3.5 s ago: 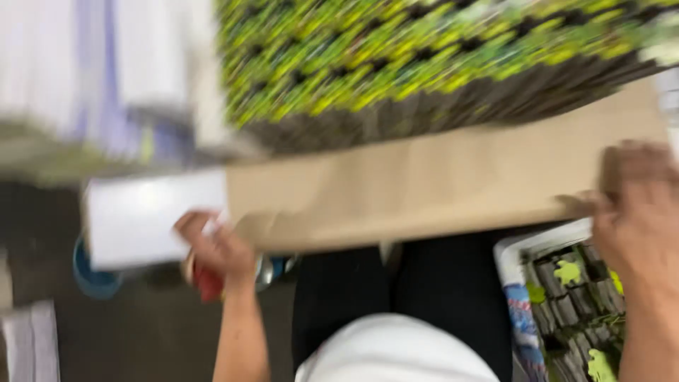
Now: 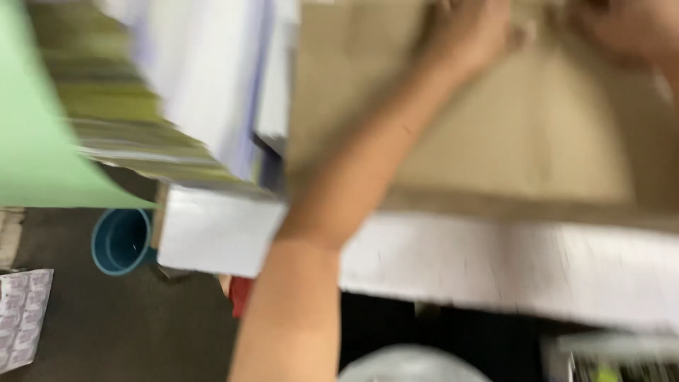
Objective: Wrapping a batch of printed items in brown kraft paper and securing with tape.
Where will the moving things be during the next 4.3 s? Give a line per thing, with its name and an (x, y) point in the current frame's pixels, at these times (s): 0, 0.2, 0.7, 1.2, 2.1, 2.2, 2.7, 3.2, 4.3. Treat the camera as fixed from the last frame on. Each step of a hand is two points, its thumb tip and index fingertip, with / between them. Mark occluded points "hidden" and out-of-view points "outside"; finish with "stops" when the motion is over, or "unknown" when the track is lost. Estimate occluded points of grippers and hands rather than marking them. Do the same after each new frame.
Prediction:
brown kraft paper sheet: (499, 122) (504, 125) (509, 125) (521, 127) (525, 104) (530, 102) (560, 90) (558, 89) (502, 107)
left hand: (517, 13)/(502, 5) (530, 31)/(509, 23) (519, 31)/(495, 30) (504, 38)/(509, 29) (514, 27)/(493, 39) (509, 25)/(490, 33) (534, 8)/(524, 6) (537, 11)/(522, 14) (589, 147)/(602, 136)
right hand: (598, 33)/(609, 30) (553, 35)/(564, 30) (539, 32)/(545, 33) (524, 38)/(531, 34) (552, 20)/(554, 20) (553, 17)/(558, 17) (547, 18)/(545, 18) (548, 10)/(537, 14) (488, 41)/(485, 42)

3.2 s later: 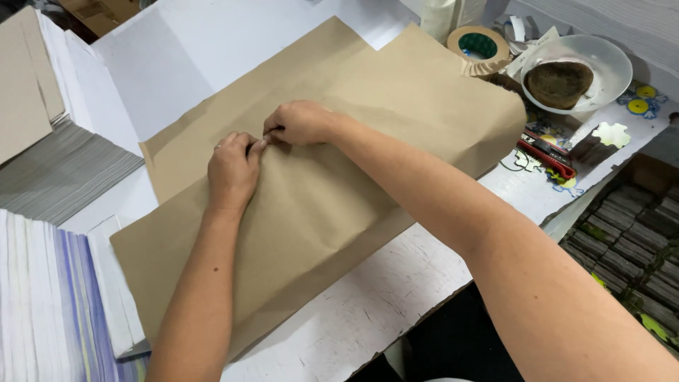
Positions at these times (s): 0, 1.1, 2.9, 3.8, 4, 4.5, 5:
brown kraft paper sheet: (318, 180) (285, 211) (364, 176) (326, 167) (318, 172) (298, 183) (311, 177)
roll of brown tape: (478, 48) hidden (413, 75) outside (412, 25) (394, 64) (376, 52)
strip of brown tape: hidden hidden hidden hidden hidden (446, 65) (430, 89)
left hand: (264, 141)/(257, 145) (345, 230)/(349, 217) (352, 54)/(390, 64) (333, 21)/(381, 11) (365, 11)/(400, 12) (367, 20)/(371, 69) (362, 30)/(363, 62)
right hand: (273, 136)/(270, 139) (247, 169)/(250, 167) (416, 89)/(394, 40) (396, 66)/(397, 26) (419, 59)/(422, 18) (443, 85)/(444, 32) (475, 100)/(475, 85)

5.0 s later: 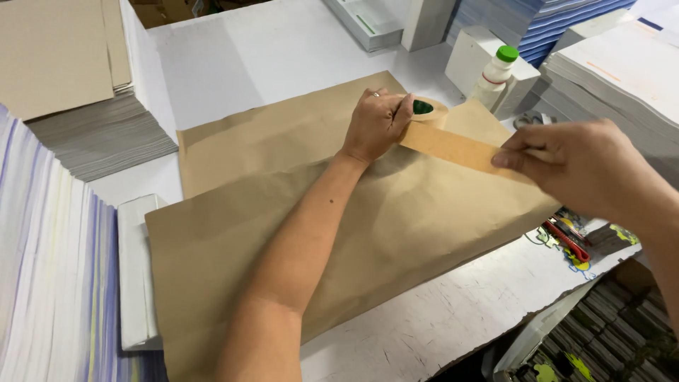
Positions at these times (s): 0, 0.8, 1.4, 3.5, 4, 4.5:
brown kraft paper sheet: (361, 207) (366, 210) (376, 223) (359, 282) stops
roll of brown tape: (422, 115) (422, 127) (437, 141) (538, 155) stops
strip of brown tape: (465, 152) (510, 186) (408, 202) hidden hidden (671, 269)
left hand: (412, 96)/(406, 122) (422, 108)/(406, 123) (442, 142)/(428, 150) (277, 68)/(259, 29) (390, 270)/(396, 225) outside
right hand: (506, 166)/(505, 155) (525, 208)/(528, 202) (440, 202)/(440, 191) unknown

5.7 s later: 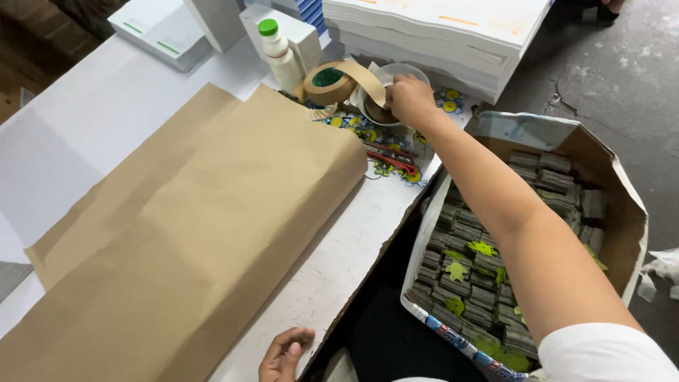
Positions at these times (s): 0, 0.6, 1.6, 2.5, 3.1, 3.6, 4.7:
strip of brown tape: (366, 82) (371, 92) (383, 90) (372, 89) (375, 100) (407, 153) hidden
left hand: (297, 343)/(302, 333) (304, 339)/(312, 328) (310, 347)/(319, 339) (307, 345)/(315, 336) stops
right hand: (386, 106)/(391, 102) (380, 136)/(391, 122) (394, 127)/(389, 116) (367, 123)/(388, 113) (368, 115)/(388, 109) (370, 114)/(388, 106) (383, 149)/(379, 138)

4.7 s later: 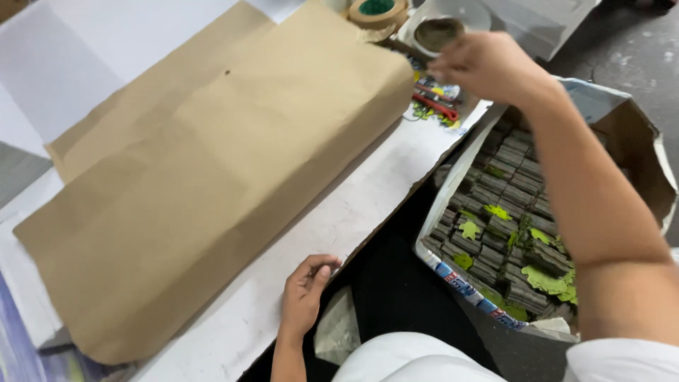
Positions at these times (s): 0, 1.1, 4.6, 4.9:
brown kraft paper sheet: (217, 170) (208, 161) (205, 187) (216, 177)
left hand: (328, 267)/(336, 261) (237, 177)/(212, 140) (195, 227)/(208, 201) (203, 107)/(211, 98)
right hand: (440, 78)/(436, 64) (278, 164)/(260, 148) (306, 90)/(303, 75) (326, 105)/(320, 86)

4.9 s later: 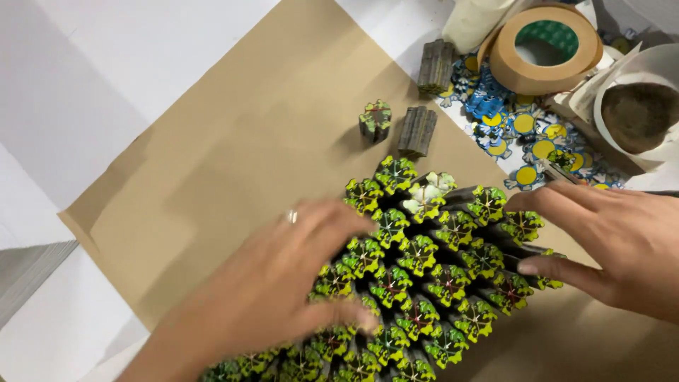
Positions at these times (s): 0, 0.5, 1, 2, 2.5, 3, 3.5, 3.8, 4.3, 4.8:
bundle of leaf-print cutouts: (417, 131) (417, 131) (417, 131) (433, 163) (422, 165) (428, 161) (433, 156) (436, 155) (433, 160) (440, 151)
left hand: (369, 307)/(364, 232) (450, 169)/(429, 171) (457, 200)/(433, 173) (453, 208)/(422, 169) (455, 205)/(420, 163) (453, 204)/(419, 162) (452, 206)/(418, 162) (453, 203)/(417, 161) (454, 208)/(415, 168) (456, 202)/(414, 162)
right hand: (519, 266)/(511, 202) (483, 208)/(459, 185) (468, 145)/(454, 128) (447, 167)/(429, 142) (443, 161)/(412, 146) (439, 163)/(414, 147) (432, 166)/(428, 147) (436, 170)/(437, 152) (435, 171)/(433, 161) (402, 125)/(390, 83)

